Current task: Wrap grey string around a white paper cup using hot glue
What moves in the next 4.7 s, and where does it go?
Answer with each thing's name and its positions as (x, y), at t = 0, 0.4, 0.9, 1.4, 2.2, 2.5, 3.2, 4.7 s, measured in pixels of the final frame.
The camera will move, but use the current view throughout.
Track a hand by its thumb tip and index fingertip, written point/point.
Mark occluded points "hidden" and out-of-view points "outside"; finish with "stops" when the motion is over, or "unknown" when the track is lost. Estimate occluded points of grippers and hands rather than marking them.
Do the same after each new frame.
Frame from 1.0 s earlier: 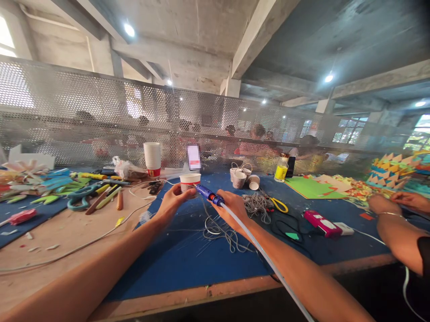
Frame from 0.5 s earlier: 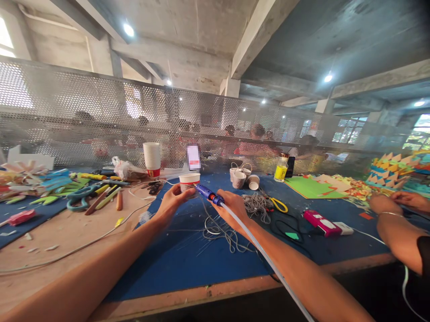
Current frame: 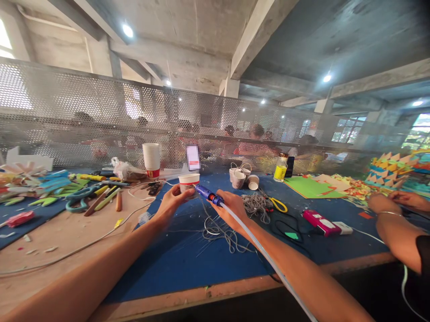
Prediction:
white paper cup with red band: (189, 183) (189, 183) (188, 183) (188, 183) (187, 183) (187, 183) (193, 187) (199, 191)
blue hot glue gun: (210, 197) (211, 196) (211, 196) (213, 195) (221, 183) (223, 187) (215, 200) (218, 210)
left hand: (194, 190)/(193, 186) (194, 190)/(193, 186) (193, 189)/(193, 184) (192, 189)/(193, 184) (190, 186)/(192, 184) (191, 187)/(191, 184) (197, 192)/(196, 188) (202, 196)/(202, 191)
right hand: (210, 201)/(215, 202) (210, 200)/(216, 201) (211, 200)/(216, 201) (211, 199)/(217, 201) (214, 190)/(216, 196) (220, 192)/(221, 198) (217, 196)/(222, 199) (212, 191)/(214, 197)

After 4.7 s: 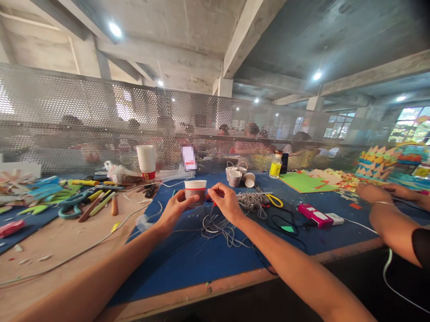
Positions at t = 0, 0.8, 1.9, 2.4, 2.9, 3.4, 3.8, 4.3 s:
right hand: (209, 190)/(211, 195) (210, 191)/(211, 197) (209, 191)/(211, 197) (209, 191)/(212, 197) (209, 192)/(212, 197) (208, 191)/(211, 197) (201, 193)/(206, 191) (195, 196)/(201, 187)

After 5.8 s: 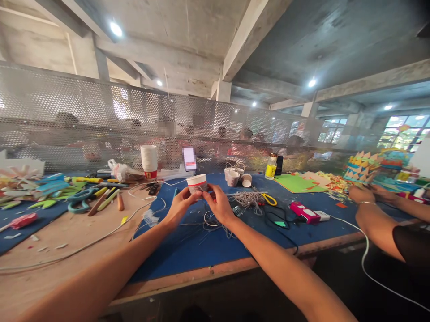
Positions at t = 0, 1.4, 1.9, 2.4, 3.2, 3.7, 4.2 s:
white paper cup with red band: (197, 185) (192, 184) (192, 184) (189, 185) stops
blue hot glue gun: hidden (217, 197) (222, 179) (213, 178) (208, 182) (209, 181) (210, 184)
left hand: (202, 191)/(203, 186) (195, 188)/(197, 186) (195, 188)/(196, 185) (196, 189)/(192, 186) (196, 191)/(201, 186) (196, 190)/(199, 186) (193, 190)/(194, 185)
right hand: (204, 192)/(204, 186) (217, 196)/(222, 202) (220, 180)/(220, 184) (209, 187)/(208, 185) (205, 191)/(201, 189) (206, 189)/(202, 188) (206, 191)/(203, 191)

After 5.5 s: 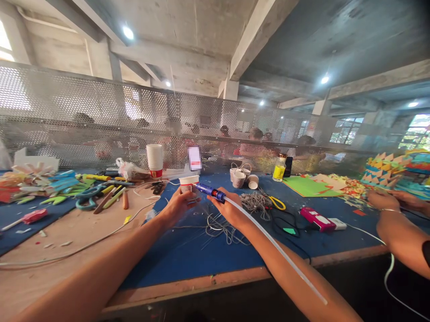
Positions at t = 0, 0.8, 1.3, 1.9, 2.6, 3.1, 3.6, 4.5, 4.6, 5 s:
right hand: (209, 196)/(213, 197) (211, 199)/(214, 197) (214, 200)/(214, 198) (215, 200)/(215, 199) stops

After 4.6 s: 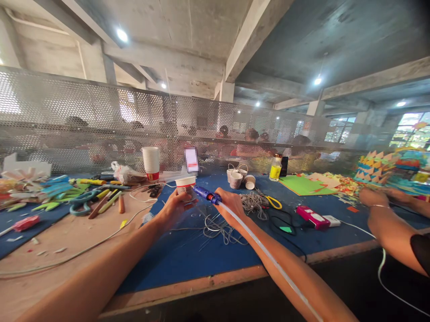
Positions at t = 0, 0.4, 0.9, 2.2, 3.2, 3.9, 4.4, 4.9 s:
white paper cup with red band: (185, 187) (186, 187) (185, 187) (189, 190) (190, 190) (195, 194) stops
blue hot glue gun: (208, 195) (208, 195) (208, 195) (217, 190) hidden hidden hidden hidden
left hand: (193, 197)/(194, 186) (192, 196)/(194, 186) (192, 195)/(193, 186) (194, 197)/(196, 190) (199, 195)/(199, 192) (201, 197)/(204, 193) stops
right hand: (214, 199)/(215, 198) (213, 200)/(214, 198) (214, 199)/(215, 198) (216, 195)/(220, 202) (197, 204)/(199, 203) (205, 193)/(206, 192) (202, 196)/(204, 198) (205, 191)/(207, 195)

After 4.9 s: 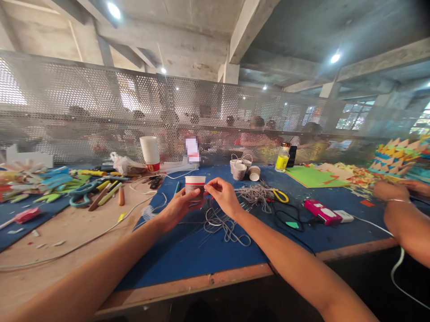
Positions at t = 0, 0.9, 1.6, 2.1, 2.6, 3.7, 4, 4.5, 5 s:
right hand: (205, 185)/(207, 188) (205, 185)/(209, 188) (205, 185)/(209, 188) (206, 185)/(209, 188) (206, 185)/(209, 188) (208, 181)/(208, 187) (197, 192)/(204, 187) (198, 193)/(206, 186) (200, 194)/(200, 195)

